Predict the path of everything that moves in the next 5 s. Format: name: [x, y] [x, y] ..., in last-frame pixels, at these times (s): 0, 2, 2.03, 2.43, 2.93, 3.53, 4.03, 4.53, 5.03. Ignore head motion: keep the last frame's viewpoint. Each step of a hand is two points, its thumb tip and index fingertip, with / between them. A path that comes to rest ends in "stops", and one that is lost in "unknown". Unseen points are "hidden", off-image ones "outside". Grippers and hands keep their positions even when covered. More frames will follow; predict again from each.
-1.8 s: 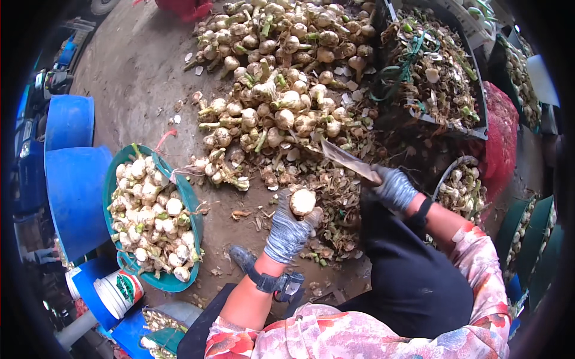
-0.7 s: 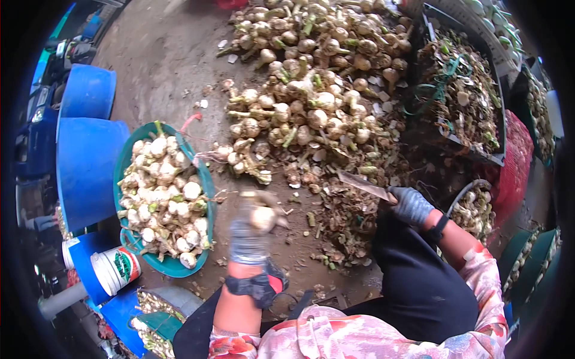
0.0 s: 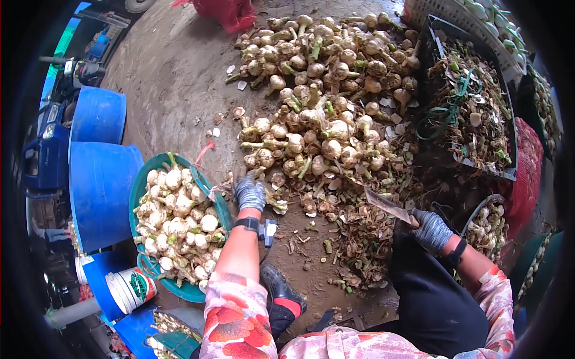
metal cleaver: [390, 207] [357, 207] [353, 208] [375, 194] [372, 164] [340, 243] [387, 186] [389, 175] [365, 232]
garlic bulb: hidden [318, 200] [320, 202] [344, 220] [360, 226] [344, 216] [342, 237] hidden hidden
left hand: [262, 180]/[254, 170] [331, 214]/[333, 201] [333, 218]/[333, 204] [350, 231]/[349, 218] [374, 242]/[365, 211] [347, 247]/[342, 220] [357, 237]/[339, 217] [208, 234]/[212, 220] [349, 227]/[351, 214]
right hand: [411, 230]/[409, 222] [379, 227]/[386, 213] [377, 230]/[383, 215] [389, 221]/[393, 210] [371, 203]/[376, 216] [386, 245]/[380, 234] [406, 210]/[406, 199] [403, 202]/[410, 195] [393, 241]/[393, 231]

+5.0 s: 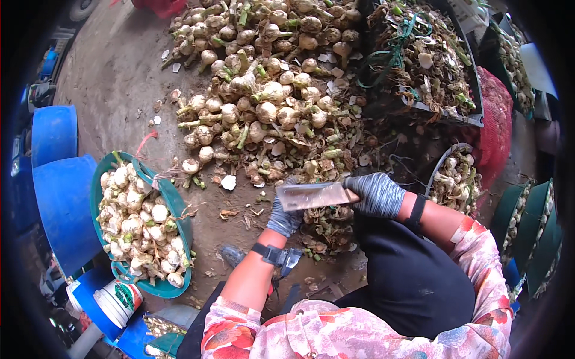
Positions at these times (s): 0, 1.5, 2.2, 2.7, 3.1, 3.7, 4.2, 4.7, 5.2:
metal cleaver: [314, 196] [289, 212] [290, 223] [320, 158] [308, 197] [341, 143] [328, 171] [316, 162] [321, 119]
garlic bulb: hidden [293, 182] [284, 190] [282, 198] [283, 188] hidden hidden hidden hidden
garlic bulb: [206, 153] [206, 153] [206, 153] [206, 153] [206, 153] [206, 153] [223, 156] [289, 207] [286, 174]
garlic bulb: [190, 166] [190, 166] [190, 166] [190, 166] [190, 166] [190, 166] [198, 169] [220, 201] [220, 201]
left hand: [299, 193]/[299, 179] [300, 214]/[300, 192] [296, 222]/[292, 202] [303, 206]/[285, 181] [303, 207]/[293, 185] [184, 180]/[182, 167] [224, 172]/[216, 159] [298, 216]/[291, 198] [287, 202]/[282, 166]
right hand: [347, 202]/[345, 191] [338, 206]/[331, 196] [337, 210]/[325, 201] [352, 176]/[351, 164] [350, 191]/[346, 183] [366, 165]/[367, 153] [352, 183]/[352, 173] [336, 184]/[341, 176] [322, 164]/[322, 172]

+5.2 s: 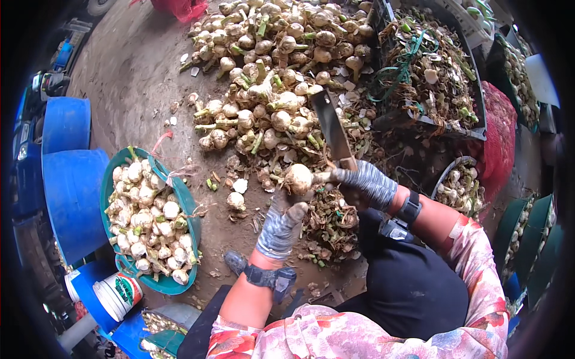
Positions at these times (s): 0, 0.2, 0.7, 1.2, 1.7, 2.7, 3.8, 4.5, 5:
metal cleaver: [332, 129] [324, 142] [299, 209] [320, 211] [331, 158] [287, 206] [304, 180] [309, 219] [348, 154]
garlic bulb: [298, 179] [303, 176] [302, 183] [312, 194] [190, 206] hidden hidden hidden hidden
garlic bulb: [235, 200] [235, 200] [235, 200] [235, 200] [235, 200] hidden hidden [303, 195] hidden
left hand: [298, 204]/[295, 172] [304, 190]/[305, 163] [311, 205]/[308, 183] [301, 205]/[303, 189] [206, 206]/[183, 197] [280, 205]/[279, 187] [302, 200]/[295, 172] [297, 193]/[303, 188] [126, 233]/[134, 213]
right hand: [332, 171]/[332, 179] [327, 185]/[335, 187] [344, 205]/[341, 193] [357, 194]/[351, 184] [355, 175]/[358, 164] [328, 206]/[325, 196] [339, 191]/[338, 181] [351, 192]/[346, 184] [376, 167]/[378, 160]

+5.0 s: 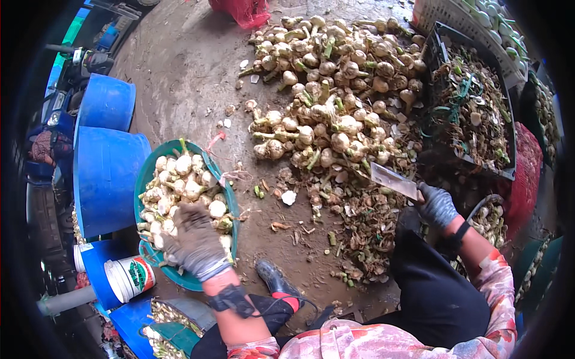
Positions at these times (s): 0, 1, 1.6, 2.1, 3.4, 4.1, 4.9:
metal cleaver: [394, 182] [365, 207] [366, 202] [342, 233] [358, 203] [363, 189] [365, 191]
large garlic bulb: hidden hidden [352, 235] [342, 211] hidden [354, 225] [350, 241]
left hand: [168, 223]/[180, 205] [291, 206]/[281, 195] [358, 240]/[358, 221] [331, 226]/[339, 214] [363, 222]/[353, 189] [369, 243]/[361, 214] [368, 262]/[359, 225]
right hand: [418, 198]/[420, 191] [394, 219]/[395, 210] [387, 216]/[390, 209] [385, 229]/[381, 222] [391, 218]/[392, 205] [397, 205]/[397, 197] [397, 201]/[394, 191]

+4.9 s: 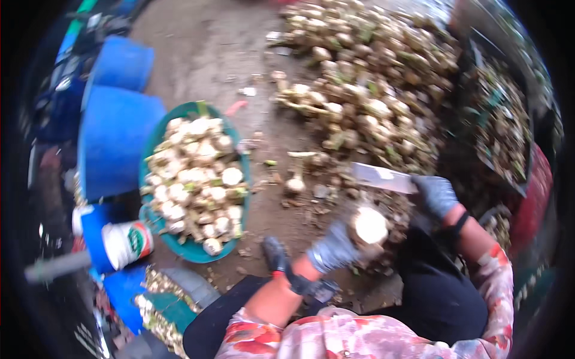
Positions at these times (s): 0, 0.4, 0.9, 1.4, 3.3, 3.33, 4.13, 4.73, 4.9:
metal cleaver: [385, 179] [389, 182] [388, 194] [369, 193] [408, 170] [406, 170] [387, 198] [362, 213] [360, 215]
large garlic bulb: [368, 226] [155, 185] hidden hidden hidden hidden hidden hidden hidden
garlic bulb: [295, 185] [295, 185] [290, 185] [345, 202] [278, 180] [242, 176] hidden hidden hidden
garlic bulb: [320, 160] [320, 160] [320, 160] [320, 160] [320, 160] [320, 160] [339, 178] [355, 192] [355, 193]
left hand: [383, 250]/[379, 211] [155, 199]/[166, 177] [300, 185]/[284, 180] [349, 213]/[350, 197] [269, 183]/[279, 176] [241, 182]/[251, 174] [309, 175]/[309, 151] [356, 216]/[355, 187] [357, 212]/[358, 186]
right hand: [414, 194]/[413, 184] [408, 200]/[412, 190] [411, 208]/[414, 201] [394, 206]/[395, 201] [428, 194]/[429, 183] [427, 194]/[427, 185] [412, 213]/[413, 205] [403, 222]/[399, 214] [402, 225]/[398, 215]

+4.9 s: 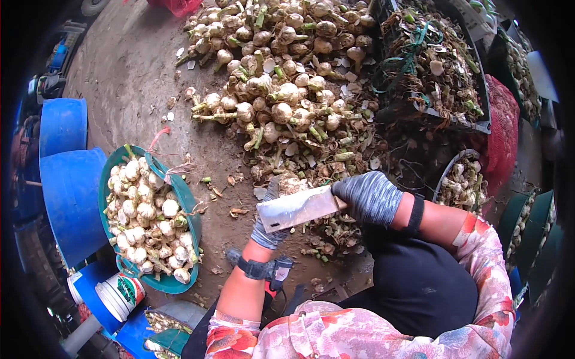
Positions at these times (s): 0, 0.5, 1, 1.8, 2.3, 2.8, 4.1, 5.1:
metal cleaver: [300, 207] [299, 218] [322, 154] [333, 162] [339, 159] [342, 148] [321, 147] [304, 221]
garlic bulb: [293, 185] [298, 189] [293, 206] [321, 183] [204, 224] hidden hidden hidden
garlic bulb: [271, 133] [271, 133] [271, 133] [271, 133] [271, 133] [263, 129] [296, 174] [298, 194]
left hand: [300, 204]/[292, 178] [298, 202]/[295, 176] [314, 209]/[290, 189] [303, 180]/[314, 175] [181, 225]/[194, 210] [278, 142]/[271, 126] [301, 190]/[308, 170] [274, 184]/[295, 179]
right hand: [350, 204]/[343, 196] [349, 208]/[342, 201] [363, 173]/[361, 165] [329, 189]/[331, 175] [360, 179]/[363, 171] [361, 173]/[366, 165] [323, 184]/[324, 173] [347, 198]/[337, 190]

